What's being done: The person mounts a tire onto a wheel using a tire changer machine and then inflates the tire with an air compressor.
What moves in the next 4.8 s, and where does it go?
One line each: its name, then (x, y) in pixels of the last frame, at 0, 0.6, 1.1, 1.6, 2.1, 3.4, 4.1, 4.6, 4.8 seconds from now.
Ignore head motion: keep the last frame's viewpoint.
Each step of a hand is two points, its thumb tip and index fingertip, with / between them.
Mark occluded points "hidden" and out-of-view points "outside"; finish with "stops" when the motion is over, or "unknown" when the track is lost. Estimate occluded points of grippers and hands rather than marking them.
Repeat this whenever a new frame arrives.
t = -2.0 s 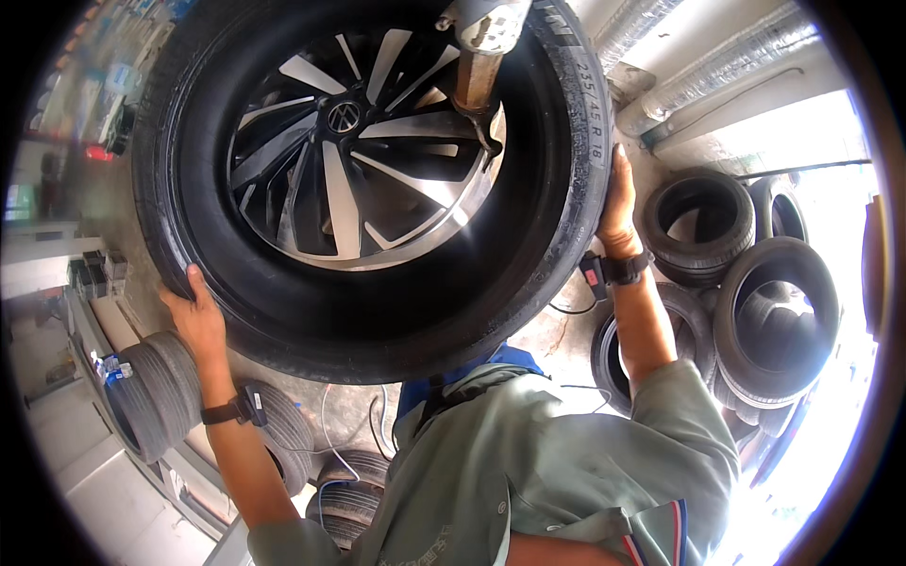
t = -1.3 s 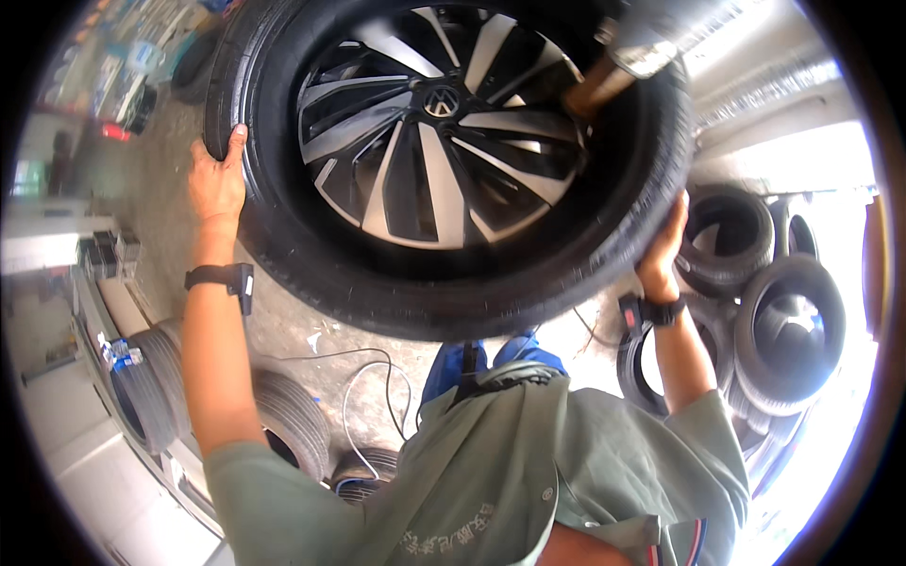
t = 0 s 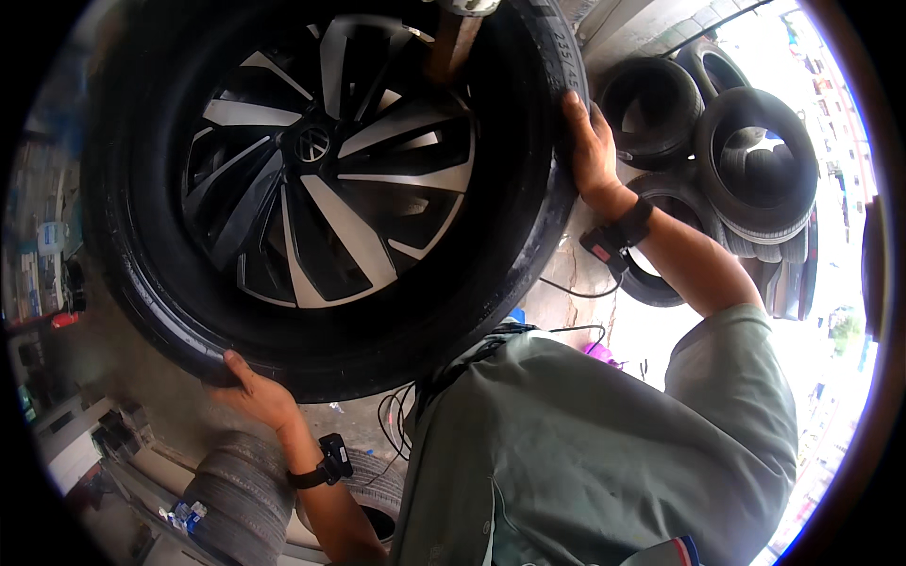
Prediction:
black Michelin tire: (333, 170) (326, 164) (326, 167) (326, 180) (351, 222) (546, 366) (546, 366) (546, 366) (534, 360)
black and silver VW alloy wheel: (313, 144) (316, 148) (315, 149) (315, 160) (328, 179) (387, 233) stops
left hand: (227, 348)/(208, 369) (193, 336)/(177, 341) (161, 297)/(147, 298) (139, 272)/(123, 276) (124, 218)/(103, 219) (425, 403)/(428, 400) (462, 417)/(466, 417) (384, 415)/(392, 407) (329, 411)/(339, 396)
right hand: (573, 95)/(564, 97) (572, 198)/(575, 177) (568, 243)/(574, 216) (572, 191)/(573, 171) (567, 254)/(575, 242) (605, 293)/(599, 293) (614, 289)/(607, 284) (597, 211)/(597, 186) (588, 205)/(591, 179)

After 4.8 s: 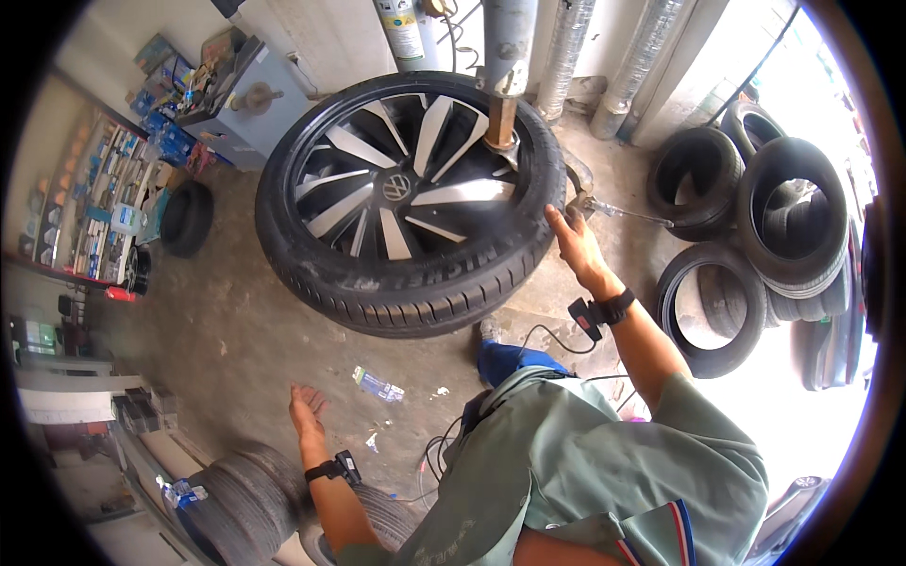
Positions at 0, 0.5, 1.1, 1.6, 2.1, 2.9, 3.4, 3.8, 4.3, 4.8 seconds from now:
black Michelin tire: (411, 202) (363, 168) (346, 171) (371, 204) (390, 210) (382, 221) (380, 228) (372, 231) stops
left hand: (292, 384)/(309, 385) (231, 205)/(257, 229) (318, 109)/(323, 128) (287, 124)/(292, 141) (231, 163)/(235, 172) (236, 148)/(235, 167) (240, 143)/(234, 163) (235, 147)/(226, 161) (222, 160)/(220, 176) (216, 243)/(192, 259)
right hand: (549, 210)/(570, 211) (536, 227)/(557, 218) (485, 244)/(522, 276) (494, 268)/(511, 286) (505, 222)/(540, 251) (512, 191)/(545, 210) (516, 185)/(544, 203) (511, 187)/(537, 203) (509, 197)/(545, 201) (535, 319)/(531, 329)

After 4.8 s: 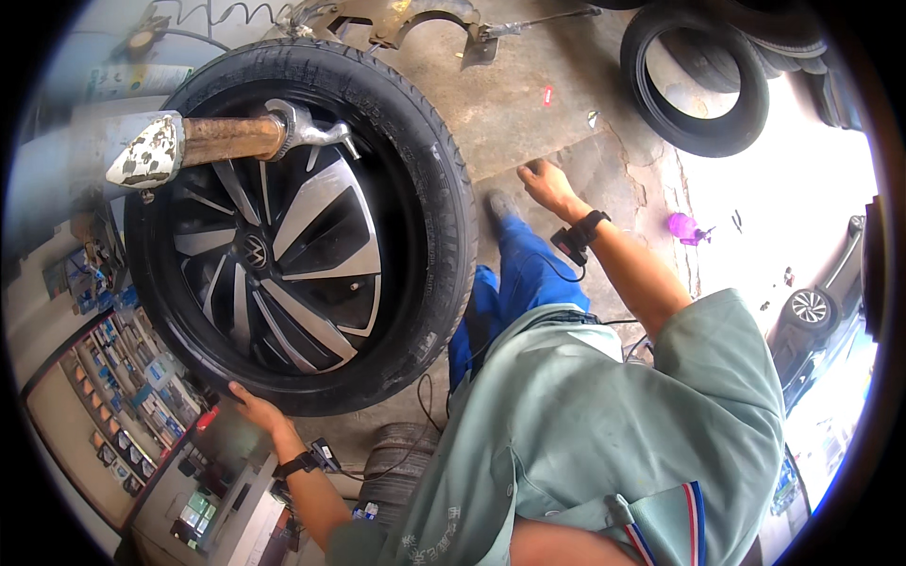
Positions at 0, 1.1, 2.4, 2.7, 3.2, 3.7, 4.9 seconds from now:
long metal tire lever: hidden (438, 184) (635, 400) (594, 454) (488, 503) (263, 465) (309, 452)
left hand: (228, 378)/(232, 388) (217, 405)/(229, 399) (540, 381)/(511, 372) (597, 410)/(576, 403) (441, 392)/(424, 393) (269, 433)/(301, 428) (339, 512)/(338, 515)
right hand: (520, 167)/(524, 174) (437, 197)/(444, 207) (687, 495)/(680, 482) (673, 542)/(674, 524) outside (295, 354)/(309, 354) (301, 423)/(297, 417)

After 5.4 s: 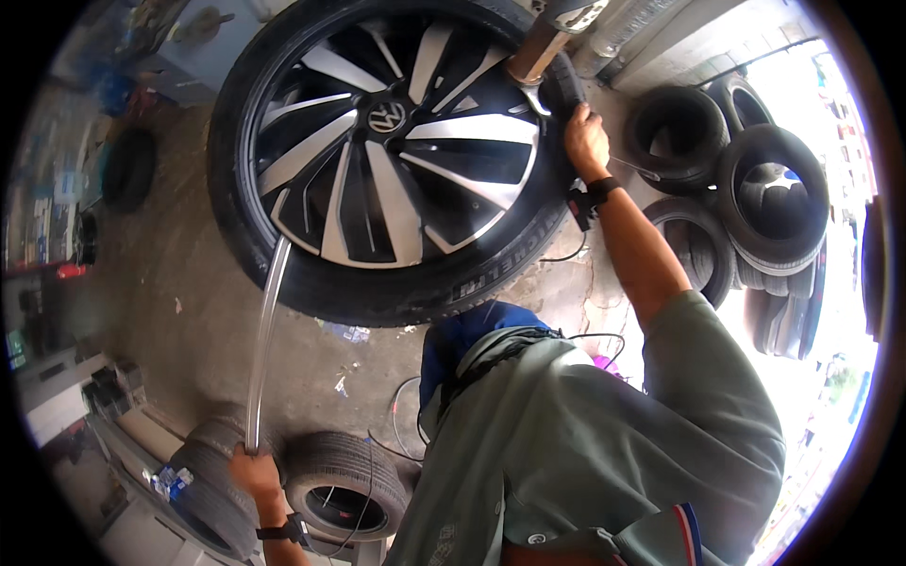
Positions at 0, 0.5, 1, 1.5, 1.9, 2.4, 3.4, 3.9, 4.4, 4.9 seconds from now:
black Michelin tire: (396, 149) (396, 162) (402, 167) (403, 168) (403, 163) (410, 166) (417, 201) (420, 204) (416, 182) (407, 171)
black and silver VW alloy wheel: (385, 116) (384, 109) (385, 113) (391, 123) (391, 122) (397, 126) (424, 161) (421, 163) stops
long metal tire lever: (265, 347) (274, 370) (256, 356) (231, 328) (218, 290) (215, 263) (217, 237) (221, 240) (225, 246) (220, 188)
left hand: (260, 447)/(252, 447) (278, 443)/(276, 448) (249, 423)/(245, 421) (213, 391)/(207, 389) (192, 359)/(185, 356) (183, 334)/(177, 332) (150, 269)/(142, 257) (152, 268)/(143, 262) (172, 309)/(163, 311) (207, 210)/(195, 200)
right hand: (581, 102)/(589, 122) (580, 116)/(587, 132) (584, 147)/(593, 164) (580, 179)/(592, 198) (575, 191)/(586, 216) (591, 169)/(597, 183) (608, 183)/(618, 205) (582, 153)/(592, 169) (550, 97)/(557, 107) (540, 81)/(548, 84)

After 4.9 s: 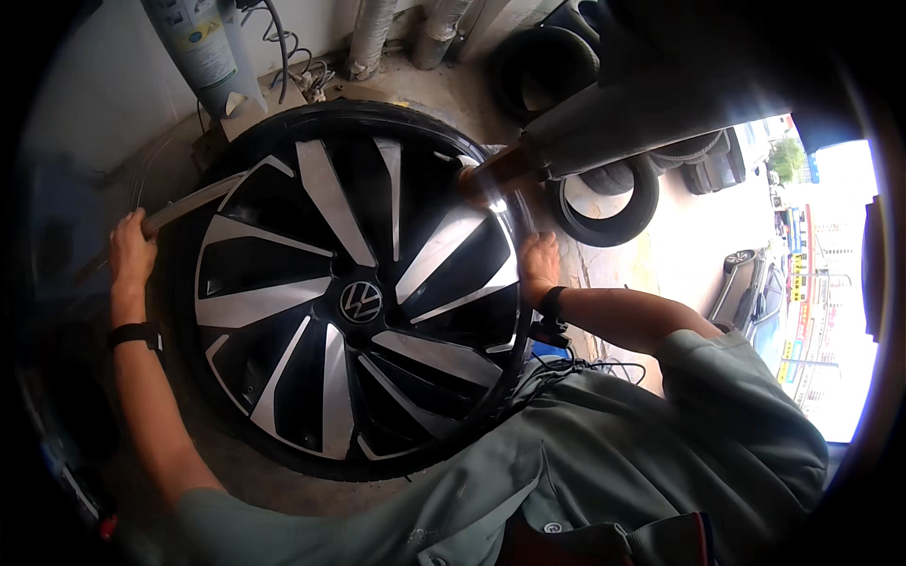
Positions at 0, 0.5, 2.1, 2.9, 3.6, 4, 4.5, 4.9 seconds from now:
black Michelin tire: (351, 291) (361, 296) (368, 320) (376, 320) stops
black and silver VW alloy wheel: (361, 301) (354, 298) (369, 323) stops
long metal tire lever: (159, 219) (164, 198) (222, 104) (255, 469) (535, 485) (538, 472) (496, 464) (522, 464)
left hand: (139, 235)/(132, 218) (183, 187)/(182, 171) (213, 126)/(204, 124) (289, 471)/(275, 490) (534, 478)/(541, 484) (530, 468)/(535, 471) (500, 453)/(497, 458) (523, 455)/(513, 459)
right hand: (532, 231)/(540, 236) (529, 264)/(535, 270) (518, 337)/(529, 327) (599, 75)/(574, 75) unknown

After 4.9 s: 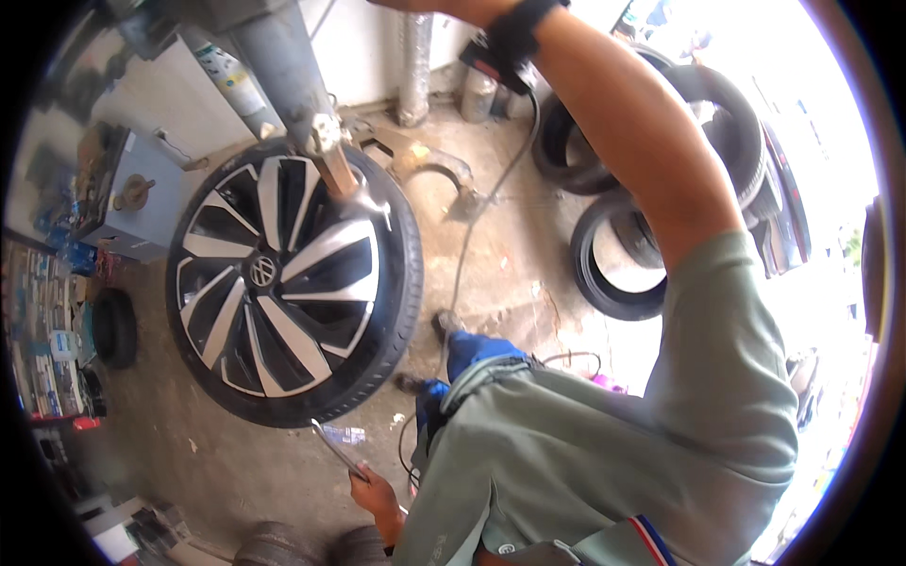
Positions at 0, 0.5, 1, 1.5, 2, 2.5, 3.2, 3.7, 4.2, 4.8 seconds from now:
long metal tire lever: (358, 471) (353, 447) (333, 454) (275, 374) (399, 252) (510, 294) (471, 274) (420, 347) (414, 336) hidden
tire changer arm with mounting head: (337, 170) (326, 173) (319, 129) (401, 52) stops
left hand: (359, 462)/(357, 463) (361, 440)/(361, 445) (337, 451)/(339, 457) (285, 360)/(303, 368) (408, 309)/(387, 287) (256, 403)/(252, 403) (269, 415)/(263, 408) (253, 428)/(247, 419) (267, 428)/(265, 422) (288, 411)/(286, 408)
right hand: outside outside outside (387, 360)/(384, 325) (473, 333)/(475, 335) (514, 338)/(513, 360) (462, 320)/(461, 335) (428, 381)/(430, 394) (409, 356)/(412, 360) (439, 314)/(432, 318)

